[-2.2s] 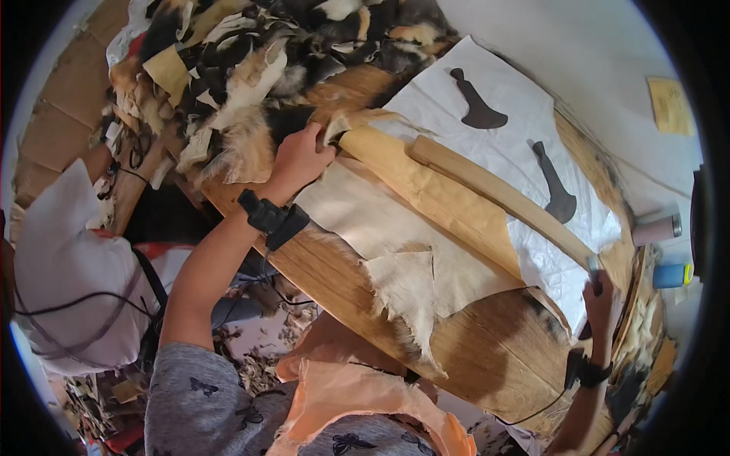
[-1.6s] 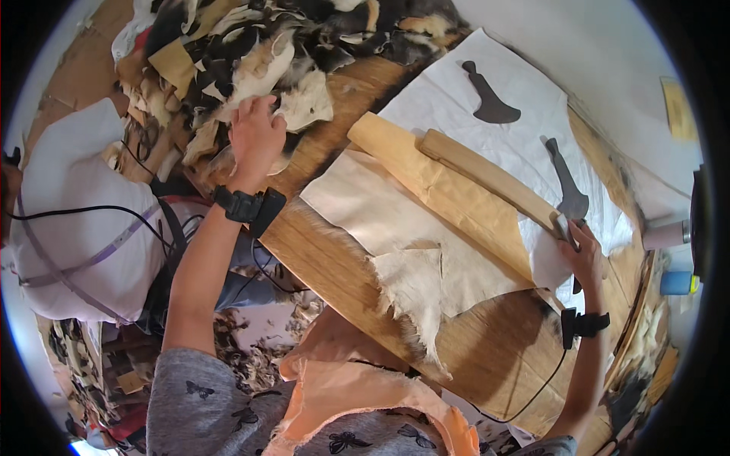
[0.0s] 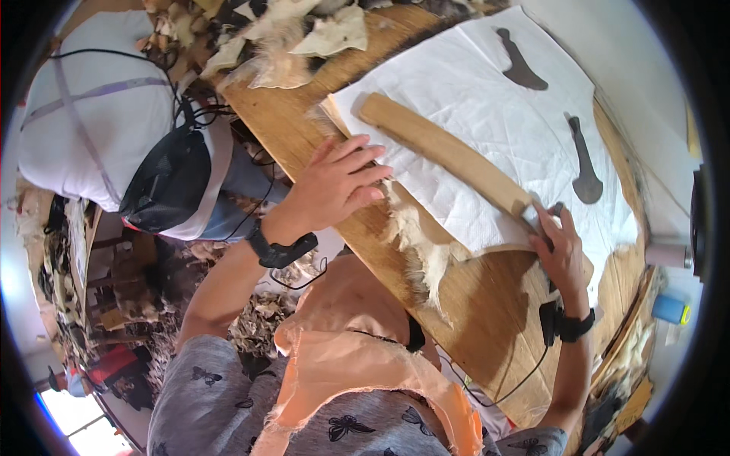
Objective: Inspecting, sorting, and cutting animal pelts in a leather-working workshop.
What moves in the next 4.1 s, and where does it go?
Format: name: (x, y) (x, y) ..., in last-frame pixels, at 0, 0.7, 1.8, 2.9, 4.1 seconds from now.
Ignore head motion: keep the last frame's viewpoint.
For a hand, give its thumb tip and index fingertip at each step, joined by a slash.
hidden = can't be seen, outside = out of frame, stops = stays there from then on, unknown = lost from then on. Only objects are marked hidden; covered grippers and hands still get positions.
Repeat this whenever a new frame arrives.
long wooden straightedge: (459, 157) (460, 163) (481, 179) stops
silver half-moon knife: (536, 222) (542, 230) (481, 217) (465, 217) (410, 152)
ragged cream pelt strip: (424, 253) (424, 253) (421, 269) (404, 263) (281, 223)
left hand: (372, 192)/(387, 169) (383, 194)/(391, 171) (427, 287)/(436, 260) (417, 252)/(429, 245) (243, 224)/(259, 203)
right hand: (539, 237)/(540, 206) (543, 241)/(548, 223) (453, 223)/(441, 218) (442, 228)/(429, 222) (394, 172)/(386, 164)

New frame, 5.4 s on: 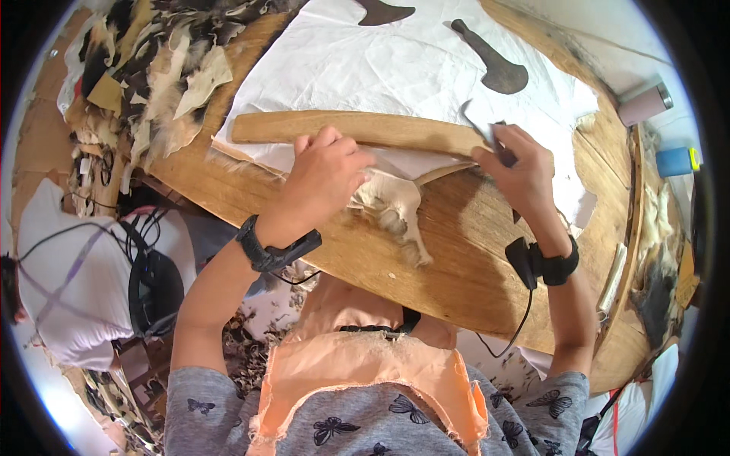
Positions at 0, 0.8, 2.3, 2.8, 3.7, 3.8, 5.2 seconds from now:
long wooden straightedge: (390, 130) (390, 130) (381, 79) (396, 89) stops
silver half-moon knife: (493, 139) (438, 193) (490, 134) (574, 182) (340, 121) (341, 123) (390, 88)
cream angular pelt scrap: (205, 80) (205, 80) (205, 80) (299, 129) (292, 166) (293, 166) (306, 149)
ragged cream pelt strip: (391, 205) hidden (153, 128) (193, 121) stops
left hand: (362, 177)/(364, 165) (383, 207)/(382, 204) (156, 142)/(156, 133) (237, 78)/(239, 73) (273, 120)/(269, 123) (275, 121)/(269, 125) (205, 218)/(206, 204)
right hand: (478, 151)/(482, 138) (410, 182)/(397, 172) (490, 150)/(496, 125) (602, 157)/(576, 117) (320, 109)/(309, 116) (319, 111)/(309, 117) (365, 80)/(348, 91)

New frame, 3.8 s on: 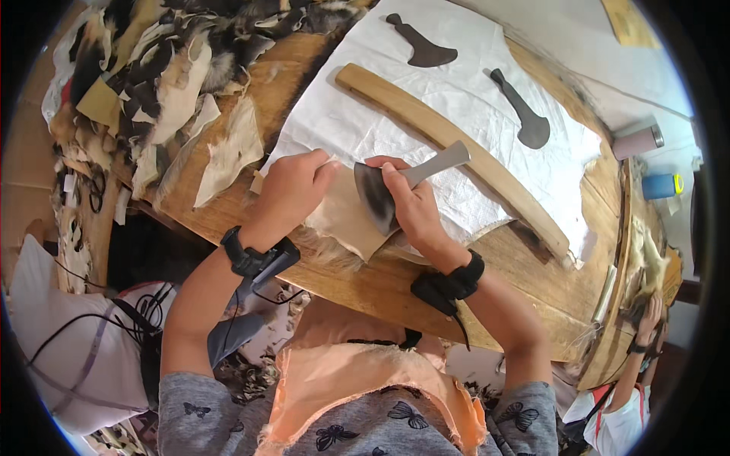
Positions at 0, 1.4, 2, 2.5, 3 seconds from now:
silver half-moon knife: (408, 178) (472, 158) (528, 163) (518, 176) hidden
cream angular pelt scrap: (346, 214) (382, 208) (382, 208) (386, 211) hidden
left hand: (330, 166)/(320, 169) (262, 280)/(260, 263) (226, 296)/(216, 298) (345, 172)/(341, 165) (385, 158)/(376, 157)
right hand: (389, 165)/(370, 167) (451, 146)/(428, 151) (522, 172)/(525, 162) (514, 188)/(520, 172) (368, 112)/(371, 96)

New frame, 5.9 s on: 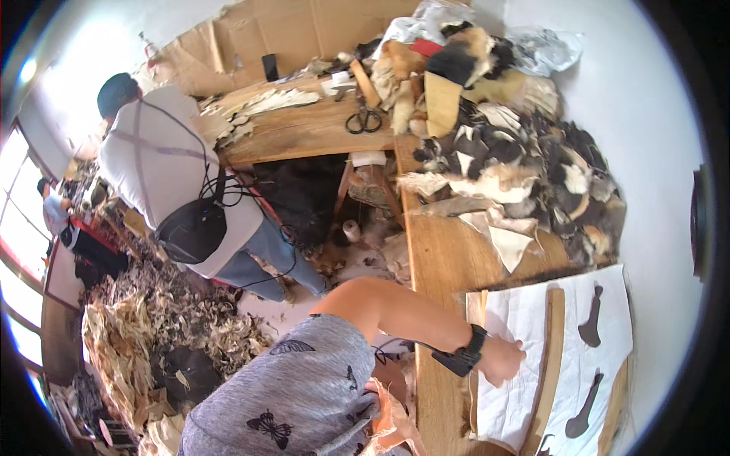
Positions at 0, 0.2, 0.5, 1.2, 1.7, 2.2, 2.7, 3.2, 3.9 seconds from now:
long wooden straightedge: (552, 370) (552, 370) (560, 423) hidden hidden hidden hidden hidden hidden
dark axe-shaped iron weight: (591, 324) (591, 324) (591, 324) (591, 324) (591, 324) (591, 324) (582, 333) (568, 286) (516, 231)
left hand: (494, 386)/(495, 378) (492, 383)/(494, 381) (482, 365)/(494, 364) (480, 363)/(499, 360) (504, 360)/(513, 350) (599, 275)/(600, 270) (593, 295)/(594, 296) (539, 275)/(544, 265) (477, 293)/(477, 285)
right hand: (527, 455)/(540, 454) outside outside unknown

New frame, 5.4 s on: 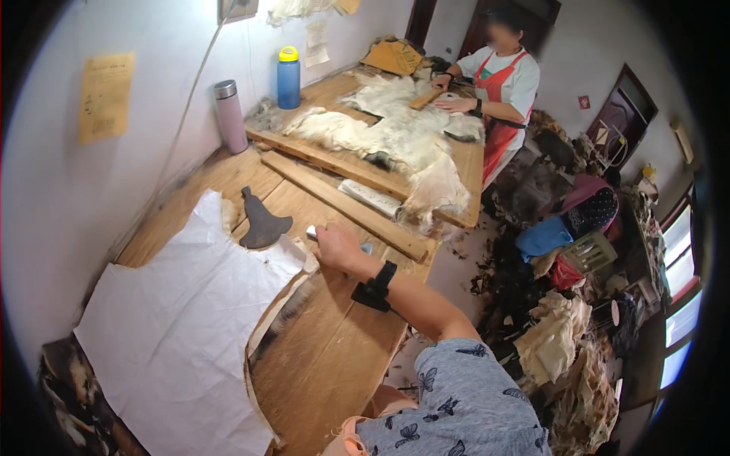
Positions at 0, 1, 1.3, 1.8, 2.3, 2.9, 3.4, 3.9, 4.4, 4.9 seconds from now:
white and brown paper pattern: (182, 325) (131, 303) (154, 305) (135, 311) hidden (101, 455) stops
large black fur panel with cream backing: (274, 319) (274, 319) (274, 319) (274, 319) (274, 319) (274, 319) (192, 378) (170, 376) (159, 306) (147, 313)
right hand: (321, 248)/(324, 241) (214, 322)/(186, 309) (203, 293)/(179, 282) (198, 291)/(174, 281) (268, 276)/(248, 261) (313, 273)/(289, 267) (318, 254)/(310, 254) (247, 191)/(240, 192) (223, 188)/(219, 184) (237, 229)/(243, 236)

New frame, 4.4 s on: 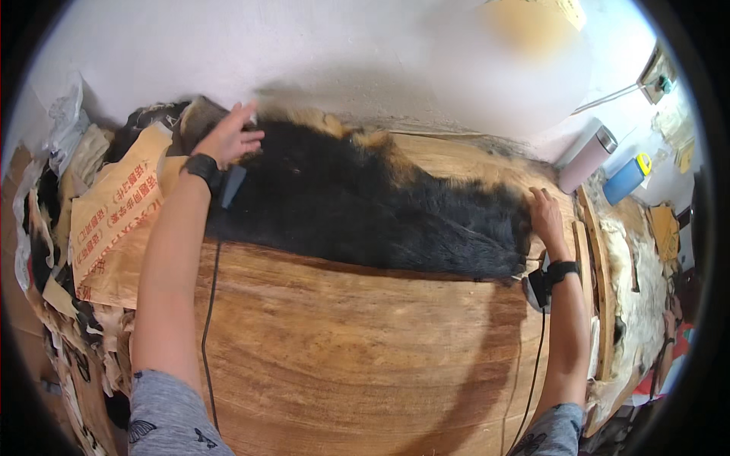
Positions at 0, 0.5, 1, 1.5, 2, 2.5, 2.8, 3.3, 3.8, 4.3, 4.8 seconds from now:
large black fur panel with cream backing: (371, 205) (362, 202) (357, 208) (354, 225) (384, 246) (345, 241) (340, 236) (330, 246) (320, 246) stops
folded black and tan pelt: hidden hidden hidden hidden (39, 238) (39, 238) (39, 238) (39, 232) (11, 214) (131, 123) (168, 178)
left hand: (250, 104)/(245, 107) (244, 206)/(224, 196) (244, 252)/(238, 234) (236, 278)/(227, 266) (275, 290)/(252, 268) (171, 291)/(176, 274) (50, 298)/(47, 290) (41, 259)/(35, 256) unknown
right hand: (533, 203)/(532, 195) (524, 258)/(516, 263) (523, 225)/(514, 234) (507, 219)/(508, 223) (557, 207)/(557, 194) (339, 295)/(312, 275) (349, 302)/(324, 272) (335, 317)/(312, 284) (342, 314)/(317, 284) (336, 312)/(308, 286) (327, 317)/(299, 283)

